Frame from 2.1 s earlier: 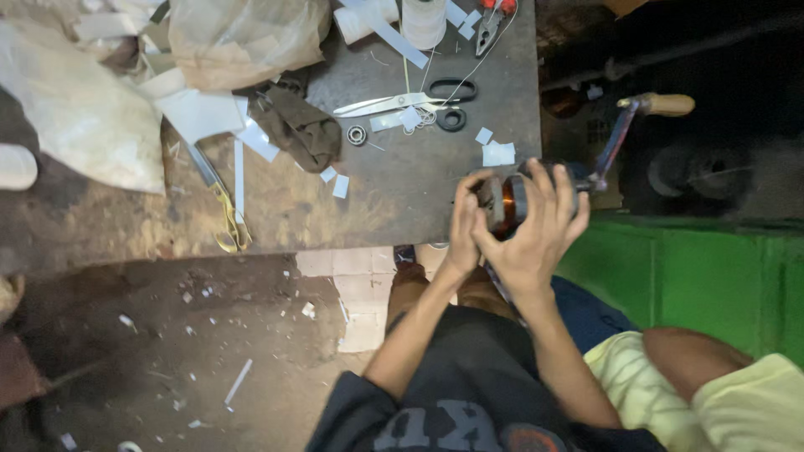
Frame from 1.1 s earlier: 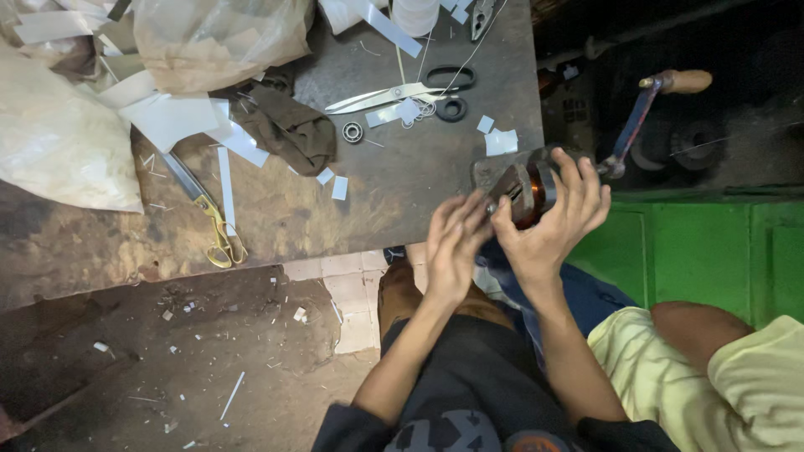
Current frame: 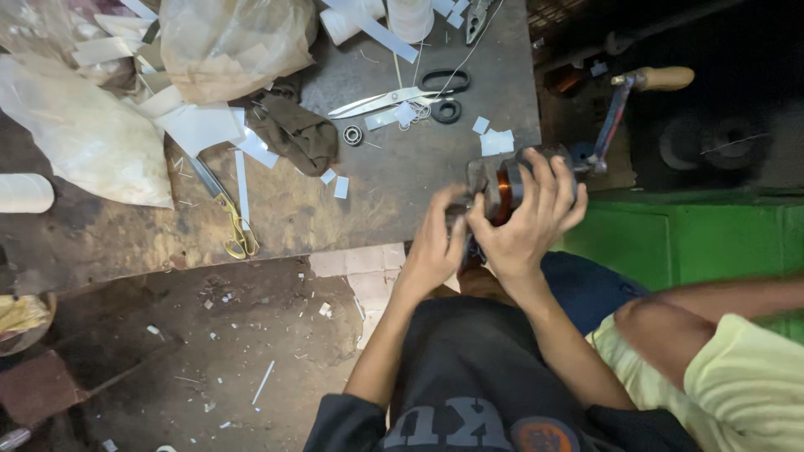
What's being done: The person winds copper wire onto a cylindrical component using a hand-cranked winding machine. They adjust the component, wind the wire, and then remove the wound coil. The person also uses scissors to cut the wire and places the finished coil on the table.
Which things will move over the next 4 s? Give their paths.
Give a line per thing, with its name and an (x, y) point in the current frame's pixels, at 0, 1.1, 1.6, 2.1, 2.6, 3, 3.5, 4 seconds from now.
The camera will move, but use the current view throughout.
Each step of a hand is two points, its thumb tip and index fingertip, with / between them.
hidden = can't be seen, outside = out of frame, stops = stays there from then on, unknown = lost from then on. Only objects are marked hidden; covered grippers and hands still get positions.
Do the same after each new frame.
copper wire coil: (504, 192) (486, 205) (485, 210) (467, 216) (491, 217) (476, 232) (461, 246) hidden
brown slotted former plate: (481, 191) (472, 207) (470, 210) (454, 215) (471, 233) (425, 229) (420, 243) (413, 241)
dark former plate with raised core: (515, 186) (497, 203) (494, 207) (477, 214) (496, 214) (453, 236) (447, 238) (430, 215)
small metal nut: (462, 203) (443, 227) (402, 130) (426, 138) stops
left hand: (458, 218)/(456, 191) (440, 227)/(443, 209) (422, 169)/(427, 139) (445, 214)/(465, 193) (450, 239)/(460, 210) (414, 228)/(420, 211) (422, 239)/(416, 223) (417, 238)/(419, 224)
right hand: (477, 198)/(519, 166) (460, 209)/(502, 183) (462, 210)/(502, 185) (451, 218)/(485, 192) (467, 251)/(488, 197) (484, 263)/(476, 243) (450, 263)/(451, 209) (428, 242)/(429, 212)

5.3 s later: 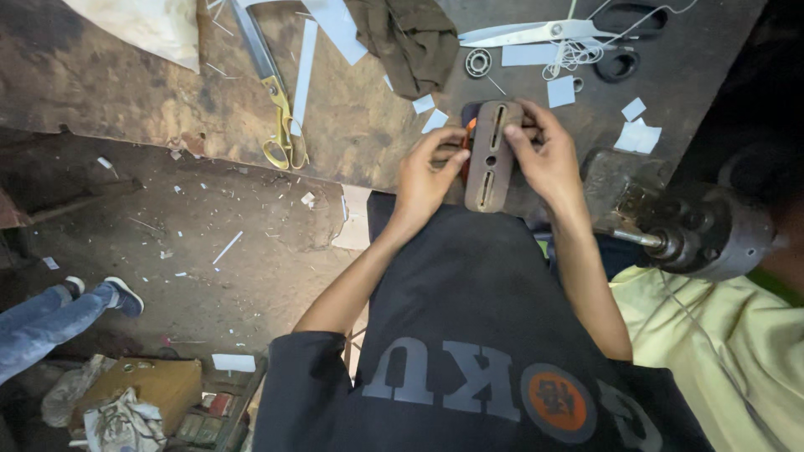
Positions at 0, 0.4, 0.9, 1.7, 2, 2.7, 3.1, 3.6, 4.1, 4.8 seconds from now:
copper wire coil: (471, 132) (488, 135) (486, 144) (503, 119) (506, 122) (508, 122) (515, 109) stops
brown slotted former plate: (491, 157) (510, 158) (613, 51) (594, 37) stops
dark former plate with raised core: (474, 136) (491, 132) (512, 136) stops
left hand: (466, 155)/(462, 133) (472, 149)/(473, 131) (476, 143)/(469, 123) (505, 130)/(475, 121) (498, 132)/(478, 132) (495, 139)/(480, 134) (508, 119)/(506, 86) (503, 116)/(502, 82) (501, 118)/(505, 85) (508, 114)/(510, 90)
right hand: (511, 131)/(520, 105) (543, 144)/(557, 122) (670, 19)/outside (515, 104)/(513, 74) (517, 108)/(518, 84) (519, 123)/(523, 93) (521, 126)/(524, 93) (524, 125)/(530, 110) (519, 125)/(526, 77) (522, 133)/(532, 73)

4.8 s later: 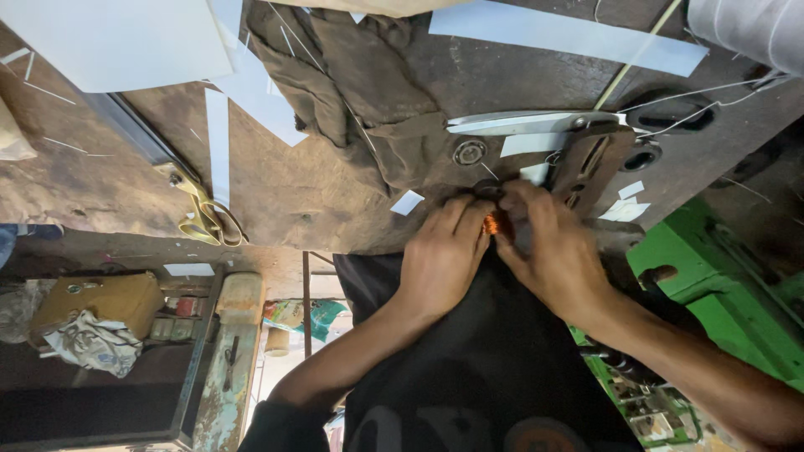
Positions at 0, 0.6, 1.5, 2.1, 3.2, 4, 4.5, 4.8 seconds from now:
copper wire coil: (494, 226) (494, 221) (504, 219) (504, 220) (507, 227) (515, 224) (507, 230) (492, 231)
left hand: (485, 229)/(486, 203) (487, 233)/(487, 200) (488, 224)/(493, 194) (493, 225)/(494, 191) (496, 239)/(492, 210) (501, 231)/(504, 205) (496, 237)/(499, 212) (494, 243)/(495, 218)
right hand: (502, 243)/(513, 185) (508, 232)/(512, 199) (511, 228)/(518, 198) (509, 233)/(515, 199) (516, 239)/(520, 204) (518, 233)/(529, 206) (512, 251)/(525, 205) (510, 250)/(506, 221)

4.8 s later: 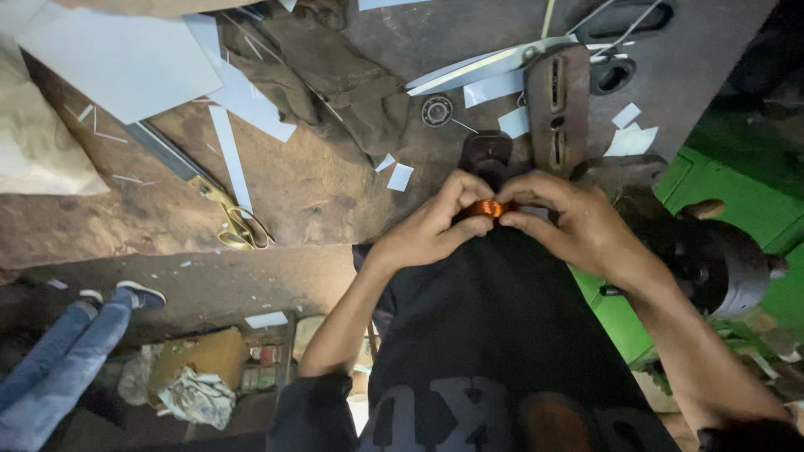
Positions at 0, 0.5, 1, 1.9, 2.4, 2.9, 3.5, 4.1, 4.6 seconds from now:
copper wire coil: (489, 210) (493, 202) (485, 225) (483, 234) (508, 221) (514, 220) (507, 203) (501, 200) (499, 209)
left hand: (491, 222)/(490, 197) (491, 198)/(488, 188) (480, 197)/(477, 190) (481, 225)/(477, 213) (498, 207)/(493, 195) (504, 210)/(498, 184) (486, 273)/(459, 251) (480, 252)/(483, 232) (468, 254)/(480, 248)
right hand: (509, 228)/(502, 199) (517, 228)/(520, 190) (492, 288)/(509, 259) (496, 248)/(497, 220) (501, 259)/(494, 226) (512, 247)/(502, 233) (514, 246)/(500, 235) (510, 242)/(498, 231) (507, 262)/(489, 245)

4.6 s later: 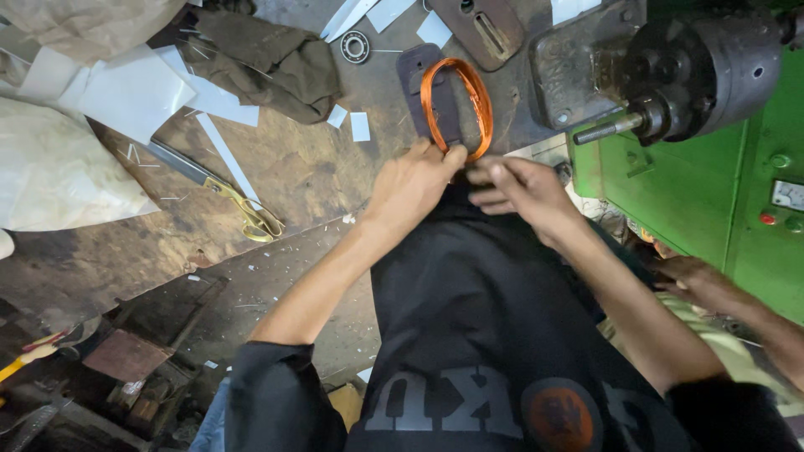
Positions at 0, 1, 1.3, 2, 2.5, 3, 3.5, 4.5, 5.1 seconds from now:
copper wire coil: (456, 110) (459, 103) (454, 97) (448, 95) (460, 115) (466, 134) (460, 138) (427, 125) (437, 108)
white string: hidden outside outside outside outside (518, 129) (500, 160) (460, 134) (484, 114)
left hand: (446, 169)/(454, 158) (450, 165)/(448, 156) (444, 161)/(446, 151) (450, 153)/(448, 147) (461, 171)/(460, 164) (484, 196)/(481, 188) (484, 199)/(475, 195) (444, 153)/(432, 138) (485, 214)/(474, 181)
right hand: (492, 172)/(475, 168) (468, 167)/(467, 156) (559, 257)/(514, 225) outside outside (511, 164)/(494, 149) (499, 186)/(488, 171) (461, 163)/(466, 141) (482, 141)/(479, 122)

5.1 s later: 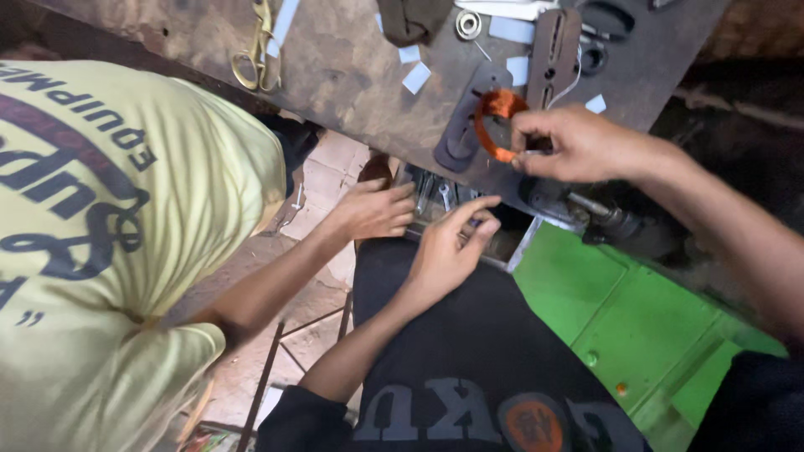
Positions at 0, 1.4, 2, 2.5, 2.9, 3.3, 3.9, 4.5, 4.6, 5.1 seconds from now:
copper wire coil: (501, 124) (506, 126) (508, 121) (522, 114) (523, 104) (519, 101) (527, 99) (523, 88) (520, 93) (516, 107)
white string: (525, 152) (514, 156) (521, 149) (525, 135) (517, 128) (513, 128) (528, 125) (535, 116) (531, 120) (535, 141)
left hand: (494, 225)/(496, 196) (493, 192)/(505, 175) (518, 138)/(525, 122) (512, 131)/(516, 113) (505, 125)/(505, 105) (509, 124)/(507, 96) (521, 130)/(522, 112) (527, 123)/(524, 117) (528, 124)/(525, 118) (526, 133)/(523, 109)
right hand: (519, 170)/(524, 154) (519, 166)/(524, 153) (522, 167)/(522, 147) (547, 138)/(548, 124) (536, 128)/(530, 117) (525, 129)/(527, 120) (538, 131)/(541, 122) (547, 122)/(558, 103) (546, 131)/(553, 110) (546, 141)/(538, 145)

